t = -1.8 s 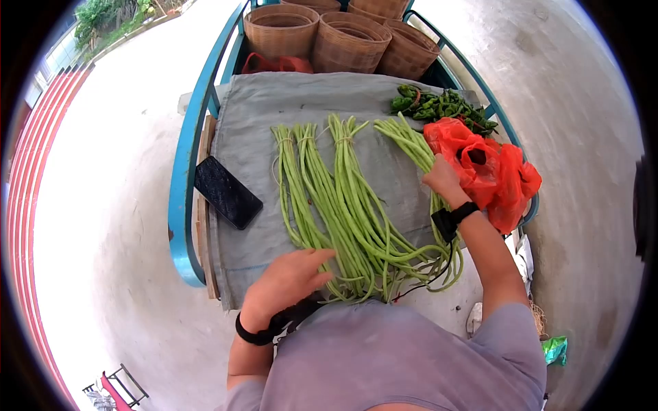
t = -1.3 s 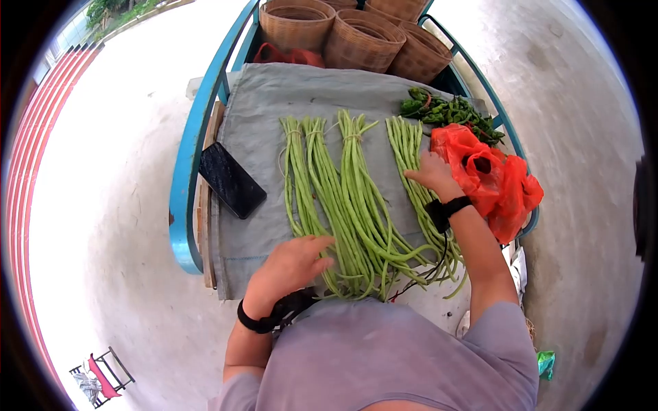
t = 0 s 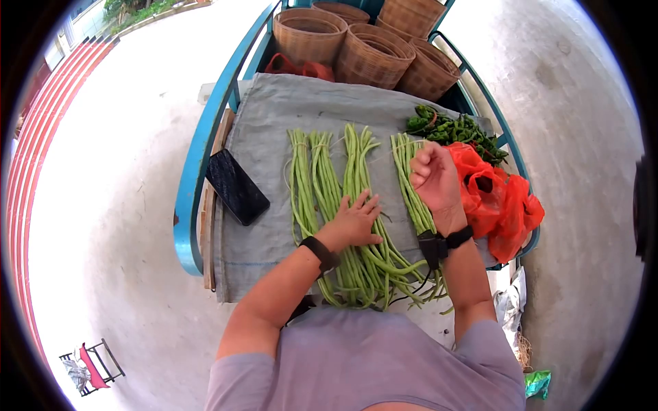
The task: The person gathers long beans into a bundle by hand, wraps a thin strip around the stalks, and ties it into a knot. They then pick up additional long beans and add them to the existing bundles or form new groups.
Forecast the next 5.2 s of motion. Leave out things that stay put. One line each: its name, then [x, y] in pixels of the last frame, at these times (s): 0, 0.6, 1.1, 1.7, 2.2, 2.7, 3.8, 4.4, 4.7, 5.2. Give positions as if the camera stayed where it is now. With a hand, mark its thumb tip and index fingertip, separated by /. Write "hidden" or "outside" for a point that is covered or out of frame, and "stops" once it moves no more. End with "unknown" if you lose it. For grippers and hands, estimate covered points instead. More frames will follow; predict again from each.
bundle of long beans: [358, 200] [358, 200] [358, 200] [361, 215] [401, 210] [404, 202] stops
bundle of long beans: [330, 206] [330, 206] [330, 206] [330, 206] [330, 206] [330, 206] [330, 206] [330, 206] [330, 206] [352, 205]
bundle of long beans: [304, 206] [304, 206] [304, 206] [304, 206] [304, 206] [304, 206] [304, 206] [304, 206] [304, 206] [301, 190]
thin tan tying strip: [396, 149] [378, 135] [452, 144] [449, 188] stops
thin tan tying strip: [320, 145] [320, 145] [320, 145] [320, 145] [320, 145] [320, 145] [355, 130] [327, 56] [230, 115] [230, 115]
left hand: [379, 240]/[377, 207] [346, 256]/[348, 222] [323, 244]/[312, 214] [322, 241]/[307, 211] [349, 230]/[329, 206] [331, 217]/[320, 204] [358, 210]/[360, 191] [356, 212]/[359, 182] [339, 218]/[335, 187] [330, 220]/[327, 197]
right hand: [435, 145]/[424, 149] [373, 156]/[371, 160] [459, 150]/[458, 158] [346, 196]/[371, 166] [395, 194]/[400, 164] [389, 198]/[394, 185] [359, 133]/[359, 130] [327, 62]/[326, 64] [335, 155]/[353, 127] [345, 188]/[365, 162]

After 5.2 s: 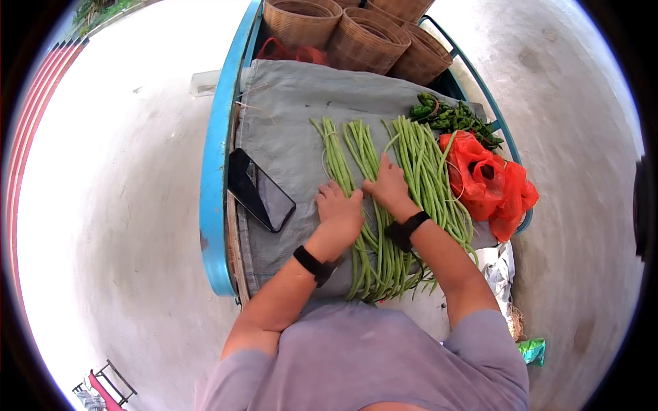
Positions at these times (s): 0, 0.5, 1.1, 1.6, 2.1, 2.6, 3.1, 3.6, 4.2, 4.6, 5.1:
bundle of long beans: [379, 200] [411, 196] [410, 206] [410, 206] [410, 206] [410, 206] [410, 206] hidden hidden hidden hidden
bundle of long beans: [349, 195] [349, 195] [346, 198] [347, 195] [347, 193] [349, 191] [354, 196] [390, 197] [399, 204] hidden hidden
thin tan tying strip: [328, 137] [328, 137] [335, 140] [341, 143] [344, 132] [358, 97] [322, 107] [289, 118] stops
left hand: [359, 217]/[353, 194] [356, 217]/[353, 193] [353, 206]/[352, 190] [354, 208]/[351, 192] [353, 208]/[353, 187] [357, 202]/[358, 195] [367, 202]/[340, 183] [402, 220]/[388, 197] [412, 248]/[400, 240] [444, 243]/[446, 237] [429, 278]/[412, 273]
right hand: [366, 182]/[385, 155] [401, 164]/[409, 147] [340, 146]/[342, 149] [361, 165]/[364, 164] [403, 113]/[396, 114] [370, 92]/[369, 99] [335, 126]/[352, 115] [379, 169]/[388, 160] [416, 233]/[416, 218] [457, 272]/[460, 261] [477, 228]/[478, 220]

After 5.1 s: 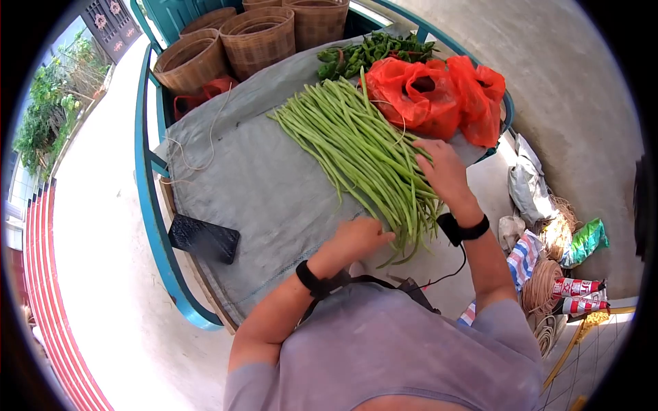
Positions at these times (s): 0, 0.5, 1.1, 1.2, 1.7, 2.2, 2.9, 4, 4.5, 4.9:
gathered bunch of long beans: hidden hidden hidden hidden hidden hidden hidden [325, 166] [304, 226] [274, 250]
thin tan tying strip: [452, 164] [452, 164] [441, 149] [438, 150] [430, 148] [459, 117] [216, 131] [213, 185] stops
thin tan tying strip: [399, 114] [336, 167] [212, 152] stops
left hand: [391, 239]/[374, 241] [321, 166]/[331, 171] [226, 156]/[212, 159] [218, 161]/[192, 165] [326, 154]/[314, 144] [347, 174]/[346, 166] [232, 160]/[236, 166] [313, 190]/[311, 182] [255, 195]/[277, 192] [210, 215]/[222, 207]
right hand: [421, 158]/[420, 147] [359, 157]/[350, 155] [439, 150]/[444, 146] [436, 151]/[441, 146] [426, 147]/[427, 147] [472, 128]/[475, 129] [371, 202]/[364, 199] [330, 164]/[331, 149] [323, 238]/[313, 221] [399, 229]/[404, 221]

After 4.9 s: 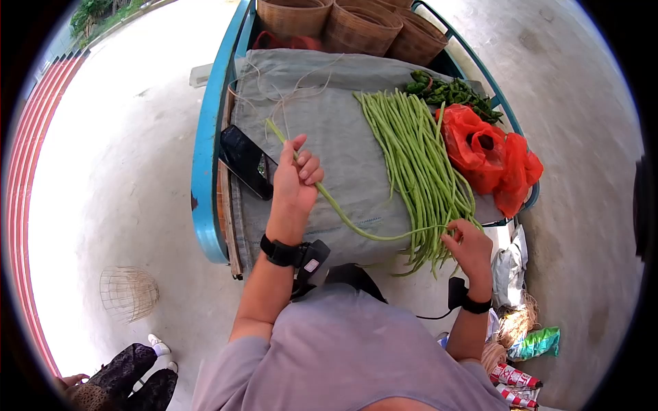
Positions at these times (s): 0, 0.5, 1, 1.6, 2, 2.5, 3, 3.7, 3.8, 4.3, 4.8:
gathered bunch of long beans: [334, 206] [352, 198] [360, 176] [365, 172] [361, 180] [353, 173] [349, 169] stops
left hand: [288, 140]/[306, 140] [342, 150]/[353, 148] [338, 144]/[352, 140] [344, 128]/[355, 130] [328, 132]/[340, 133] [316, 124]/[324, 123] [325, 128]/[332, 126] [322, 128]/[332, 127] [322, 128]/[331, 130] [322, 124]/[327, 124] [324, 126]/[332, 128]
right hand: [443, 238]/[447, 233] [408, 171]/[413, 166] [380, 202]/[382, 188] [378, 200]/[381, 189] [426, 240]/[433, 241] [406, 161]/[411, 159] [370, 137]/[375, 133] [361, 160]/[363, 155] [362, 163]/[363, 159] [360, 158]/[361, 158] [377, 143]/[386, 138]

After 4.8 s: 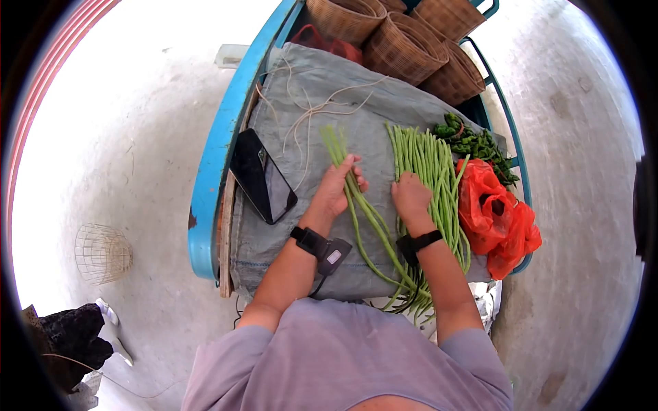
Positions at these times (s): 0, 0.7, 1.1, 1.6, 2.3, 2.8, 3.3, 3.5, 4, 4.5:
right hand: [395, 184]/[406, 181] [379, 204]/[382, 201] [376, 208]/[378, 202] [378, 210]/[382, 205] [385, 186]/[391, 183] [395, 183]/[402, 181] [403, 180]/[408, 173] [394, 179]/[405, 168] [388, 182]/[392, 171] [373, 193]/[372, 181]

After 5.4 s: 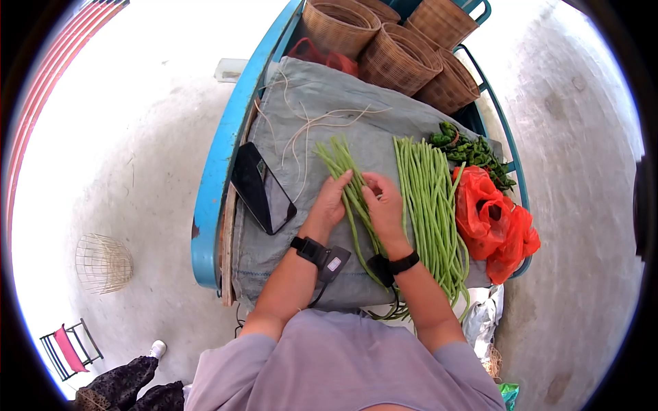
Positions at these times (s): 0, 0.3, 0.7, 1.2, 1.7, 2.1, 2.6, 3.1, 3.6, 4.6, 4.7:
left hand: [348, 169]/[356, 172] [350, 169]/[357, 173] [349, 169]/[351, 173] [353, 172]/[354, 172] [351, 169]/[358, 169] [352, 171]/[350, 176] [339, 162]/[338, 171] [345, 167]/[345, 169] [349, 169]/[351, 169] [350, 172]/[358, 170] [349, 172]/[358, 169]
right hand: [364, 189]/[365, 176] [361, 190]/[360, 177] [390, 206]/[395, 197] [390, 220]/[391, 211] [391, 235]/[390, 225] [407, 246]/[402, 257] [436, 263]/[439, 263] [414, 211]/[420, 201] [398, 198]/[411, 194] [368, 205]/[370, 204] [370, 206]/[372, 204]

